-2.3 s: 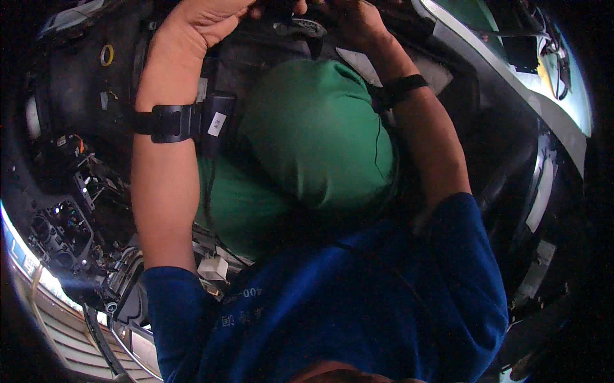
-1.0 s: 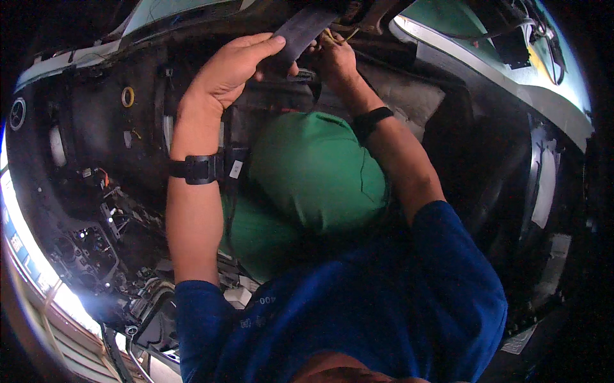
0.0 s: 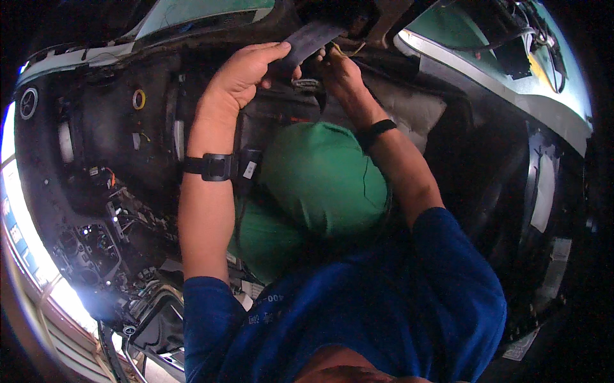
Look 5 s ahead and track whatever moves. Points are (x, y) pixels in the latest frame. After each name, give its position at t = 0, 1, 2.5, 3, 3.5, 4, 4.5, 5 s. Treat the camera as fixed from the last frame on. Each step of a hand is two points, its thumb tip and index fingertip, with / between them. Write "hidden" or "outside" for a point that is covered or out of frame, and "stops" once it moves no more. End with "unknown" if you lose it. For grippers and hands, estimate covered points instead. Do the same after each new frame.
dark grey seat belt: (305, 42) (306, 43) (317, 41) (324, 39) (321, 38) (321, 37) (313, 37) (307, 39)
yellow wire with connector: (343, 52) (342, 53) hidden (361, 42) (357, 43) (360, 42) (351, 44) (341, 46)
left hand: (289, 45)/(298, 56) (291, 47)/(301, 59) (303, 43)/(312, 53) (306, 33)/(311, 46) (310, 36)/(313, 45) (309, 36)/(313, 46) (297, 42)/(308, 56) (285, 41)/(298, 55)
right hand: (331, 47)/(325, 42) (329, 45)/(326, 46) (338, 54)/(328, 52) (340, 42)/(334, 44) (332, 50)/(320, 50) (343, 46)/(332, 47) (335, 47)/(322, 46) (333, 47)/(330, 43)

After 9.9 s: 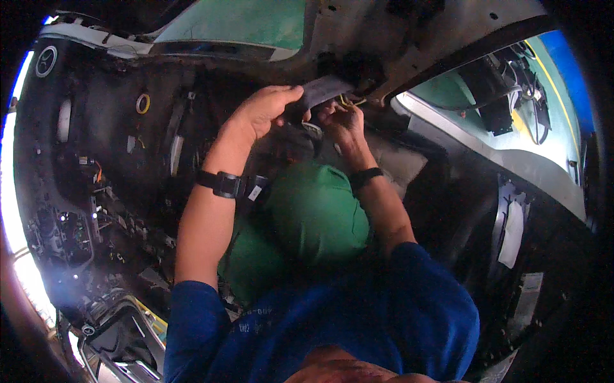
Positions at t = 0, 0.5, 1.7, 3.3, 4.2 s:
left hand: (302, 90)/(308, 105) (304, 91)/(311, 105) (316, 86)/(317, 102) (318, 89)/(319, 103) (301, 85)/(309, 98)

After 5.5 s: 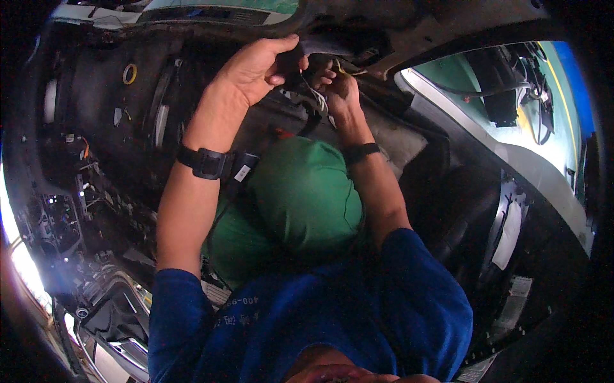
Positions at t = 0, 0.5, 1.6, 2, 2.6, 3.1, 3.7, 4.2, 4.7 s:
dark grey seat belt: (315, 45) (315, 45) (319, 48) (318, 49) (318, 49) (317, 50) (318, 51) (319, 52) (323, 60)
left hand: (299, 37)/(304, 45) (296, 37)/(304, 46) (299, 40)/(304, 50) (301, 45)/(305, 53) (301, 45)/(305, 57) (300, 46)/(306, 56) (302, 48)/(308, 60) (304, 51)/(309, 63) (309, 57)/(315, 65)

